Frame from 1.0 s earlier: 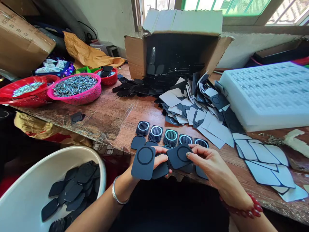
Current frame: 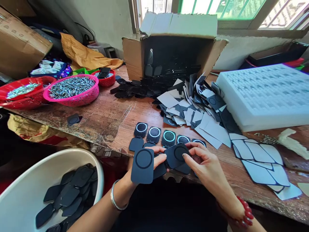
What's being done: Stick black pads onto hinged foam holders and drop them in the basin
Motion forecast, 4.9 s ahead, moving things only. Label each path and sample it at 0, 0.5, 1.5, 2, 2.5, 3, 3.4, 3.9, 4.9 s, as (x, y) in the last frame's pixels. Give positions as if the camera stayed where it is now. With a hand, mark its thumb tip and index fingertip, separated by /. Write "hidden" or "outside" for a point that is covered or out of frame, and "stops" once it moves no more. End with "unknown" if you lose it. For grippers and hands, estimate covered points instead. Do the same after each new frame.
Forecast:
black hinged holder: (163, 167) (167, 165) (104, 132) stops
black hinged holder: (139, 137) (139, 137) (139, 137) (139, 137) (139, 137) (137, 140) (149, 163) (149, 166) (152, 167)
black pad with ring: (177, 155) (177, 156) (109, 124) stops
black pad with ring: (143, 166) (144, 171) (100, 138) (149, 165) (173, 159) (178, 153) (172, 152) (168, 156) (168, 157)
left hand: (170, 156)/(172, 156) (169, 158)/(173, 155) (106, 128)/(103, 125) (164, 150)/(163, 136) (143, 137)/(136, 131) (140, 136)/(138, 135) (156, 159)/(160, 150) (157, 163)/(163, 156) (161, 160)/(164, 155)
right hand: (184, 154)/(186, 161) (183, 153)/(189, 159) (169, 149)/(170, 155) (161, 154)/(157, 150) (188, 163)/(189, 169) (188, 149)/(190, 155) (178, 146)/(182, 152) (174, 149)/(175, 152) (173, 150)/(178, 156)

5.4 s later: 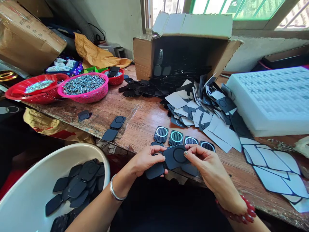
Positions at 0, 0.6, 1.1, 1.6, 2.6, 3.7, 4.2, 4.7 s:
black hinged holder: (160, 166) (163, 165) (163, 165) (172, 172) (134, 135) (114, 129) stops
black pad with ring: (176, 157) (175, 156) (175, 157) (180, 162) (137, 125) (119, 122) stops
white-backed pad sheet: hidden hidden hidden hidden hidden (225, 134) (225, 132) (195, 151)
left hand: (170, 159)/(170, 153) (171, 160)/(172, 153) (170, 162)/(173, 155) (185, 168)/(179, 169) (133, 130)/(134, 134) (180, 155)/(183, 155) (184, 157)/(185, 156) (190, 149)/(184, 143)
right hand: (183, 151)/(187, 158) (184, 151)/(186, 158) (183, 150)/(188, 158) (182, 145)/(188, 157) (198, 143)/(193, 153) (226, 141)/(224, 140) (236, 134)/(229, 136) (208, 141)/(201, 143)

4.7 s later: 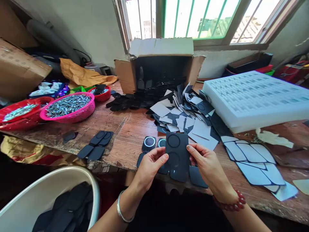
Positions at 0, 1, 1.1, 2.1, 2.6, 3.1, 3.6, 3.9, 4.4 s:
black pad with ring: (177, 143) (163, 157) (162, 156) (135, 165) (139, 168) (142, 173) (137, 167) (144, 174) (141, 176)
black pad with ring: (178, 164) hidden hidden hidden (163, 159) (174, 165) (167, 169) (198, 139) outside
white-backed pad sheet: (177, 157) (164, 163) (164, 163) (162, 153) (168, 148) (174, 163) (168, 154) (171, 162) (240, 150)
left hand: (170, 155)/(168, 150) (164, 161)/(165, 153) (165, 161)/(164, 153) (157, 153)/(156, 150) (164, 159)/(163, 155) (169, 157)/(172, 161) (162, 153)/(159, 160) (168, 157)/(164, 165) (164, 157)/(159, 158)
right hand: (186, 145)/(183, 148) (166, 149)/(165, 154) (165, 149)/(164, 154) (153, 177)/(142, 170) (171, 152)/(169, 146) (171, 155)/(168, 156) (179, 178)/(167, 176) (209, 164)/(215, 145) (258, 152)/(304, 138)

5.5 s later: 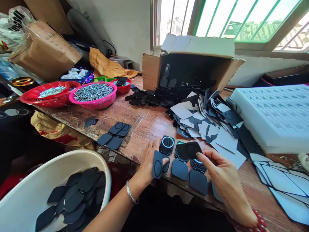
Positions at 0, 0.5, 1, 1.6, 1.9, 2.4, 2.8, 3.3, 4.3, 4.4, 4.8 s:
black hinged holder: (166, 153) (163, 162) (182, 187) (183, 187) (182, 187) (183, 186) (182, 187) (182, 186) (183, 184) stops
black pad with ring: (158, 164) (138, 161) (160, 174) (161, 174) (160, 174) (159, 174) (160, 175) (159, 174) (158, 179) (158, 179) (159, 183)
black pad with ring: (189, 150) (192, 163) (202, 177) (199, 177) (201, 177) (200, 177) (199, 177) (199, 177) (195, 174) stops
left hand: (166, 159)/(163, 139) (165, 157)/(165, 156) (189, 179)/(194, 173) (190, 178)/(194, 174) (189, 178)/(194, 174) (189, 176)/(193, 172) (190, 176)/(192, 174) (191, 176)/(191, 173) (189, 174)/(192, 172) (189, 175)/(191, 171) (191, 177)/(195, 177)
right hand: (197, 153)/(197, 155) (203, 163)/(203, 165) (210, 172)/(213, 181) (206, 171)/(208, 181) (208, 172)/(210, 182) (208, 171)/(212, 183) (205, 172)/(209, 183) (204, 173)/(210, 183) (204, 171)/(205, 182) (203, 173)/(204, 183) (205, 172)/(208, 184)

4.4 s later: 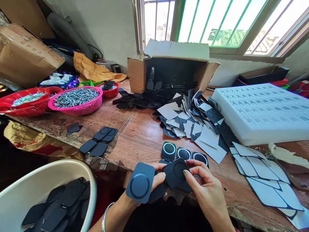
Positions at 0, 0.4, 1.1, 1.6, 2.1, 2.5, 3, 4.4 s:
black hinged holder: (164, 184) (165, 184) (159, 181) (96, 139) stops
black hinged holder: (168, 155) (168, 155) (168, 155) (168, 155) (168, 155) (168, 155) (169, 158) (154, 187)
black pad with ring: (141, 182) (141, 186) (133, 190) (88, 142) (152, 180) (170, 181) (202, 171) (169, 175)
black pad with ring: (176, 173) (175, 174) (167, 173) (102, 133) stops
left hand: (170, 174)/(173, 171) (172, 177)/(177, 175) (157, 175)/(160, 176) (99, 133)/(97, 130) (162, 172)/(168, 160) (173, 173)/(176, 162) (172, 169)/(171, 150) (160, 182)/(167, 179)
right hand: (184, 171)/(186, 180) (185, 170)/(189, 181) (184, 157)/(181, 171) (174, 169)/(176, 173) (153, 201)/(136, 197) (193, 202)/(175, 194) (213, 173)/(216, 168) (175, 171)/(177, 175)

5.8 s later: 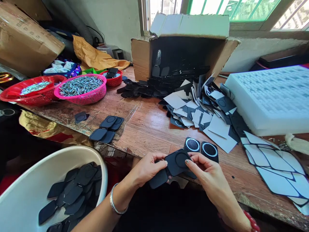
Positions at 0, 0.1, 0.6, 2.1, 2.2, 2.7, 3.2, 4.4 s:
black hinged holder: (165, 172) (166, 172) (168, 173) (205, 187) (200, 185) (190, 190) (99, 129) (111, 129)
black pad with ring: (178, 162) (178, 162) (180, 163) (217, 172) (212, 171) (197, 176) (102, 120) (117, 122)
left hand: (172, 165)/(176, 165) (172, 165)/(177, 165) (173, 166)/(178, 166) (198, 169)/(191, 179) (192, 165)/(185, 178) (190, 174)/(183, 181) (103, 122)/(99, 119) (179, 157)/(182, 149)
right hand: (185, 159)/(188, 167) (185, 160)/(189, 167) (187, 161)/(188, 169) (212, 147)/(209, 162) (212, 148)/(203, 158) (199, 156)/(200, 170) (184, 167)/(182, 167) (188, 169)/(186, 161)

